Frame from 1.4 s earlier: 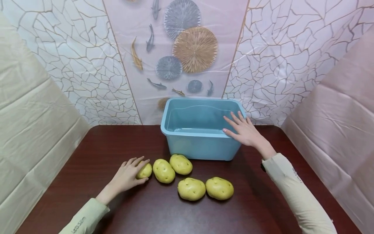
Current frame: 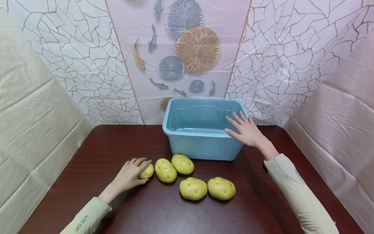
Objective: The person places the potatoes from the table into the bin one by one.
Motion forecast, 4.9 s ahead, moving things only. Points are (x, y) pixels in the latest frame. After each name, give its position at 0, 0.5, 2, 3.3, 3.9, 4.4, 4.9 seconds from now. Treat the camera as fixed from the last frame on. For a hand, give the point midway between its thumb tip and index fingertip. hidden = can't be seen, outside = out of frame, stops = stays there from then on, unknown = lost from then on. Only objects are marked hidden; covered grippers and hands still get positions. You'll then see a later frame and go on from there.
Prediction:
yellow potato: (144, 170) (145, 170) (148, 170) (158, 170) (164, 168) (168, 165) (167, 159)
left hand: (154, 169) (155, 170) (158, 170) (168, 171) (174, 170) (178, 167) (176, 161)

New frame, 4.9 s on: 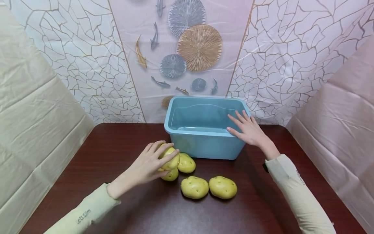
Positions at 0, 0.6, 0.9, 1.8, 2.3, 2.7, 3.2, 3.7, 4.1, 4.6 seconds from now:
yellow potato: (169, 157) (169, 145) (170, 140) (173, 129) (178, 122) (182, 117) (185, 113) (189, 110) (191, 108) (194, 106)
left hand: (178, 160) (179, 147) (180, 142) (182, 131) (187, 123) (191, 119) (194, 115) (198, 112) (200, 110) (202, 108)

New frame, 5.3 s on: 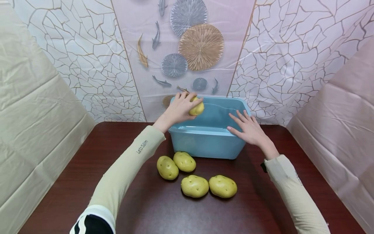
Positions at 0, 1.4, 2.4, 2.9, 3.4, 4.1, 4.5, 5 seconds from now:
yellow potato: (196, 107) (184, 126) stops
left hand: (204, 108) (205, 111) (200, 120) (200, 126) (201, 128) (198, 137) (195, 142) (190, 147)

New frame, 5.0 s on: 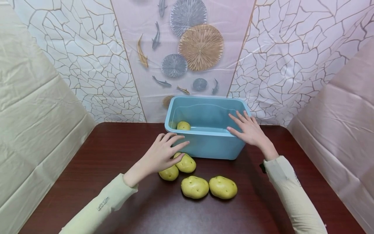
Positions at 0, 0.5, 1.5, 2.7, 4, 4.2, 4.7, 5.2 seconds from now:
left hand: (190, 147) (185, 156) (175, 164) (178, 169) (180, 172) (180, 173) (177, 176) (178, 178)

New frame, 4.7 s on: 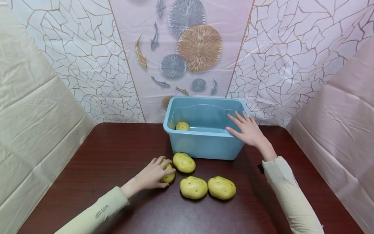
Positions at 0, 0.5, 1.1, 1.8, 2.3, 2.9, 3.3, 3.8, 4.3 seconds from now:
yellow potato: (166, 172) (166, 174) (166, 174) (166, 174) (166, 175) (167, 175) (169, 176) (171, 174) (174, 170)
left hand: (176, 177) (176, 178) (177, 178) (177, 179) (177, 179) (178, 179) (179, 180) (182, 179) (185, 176)

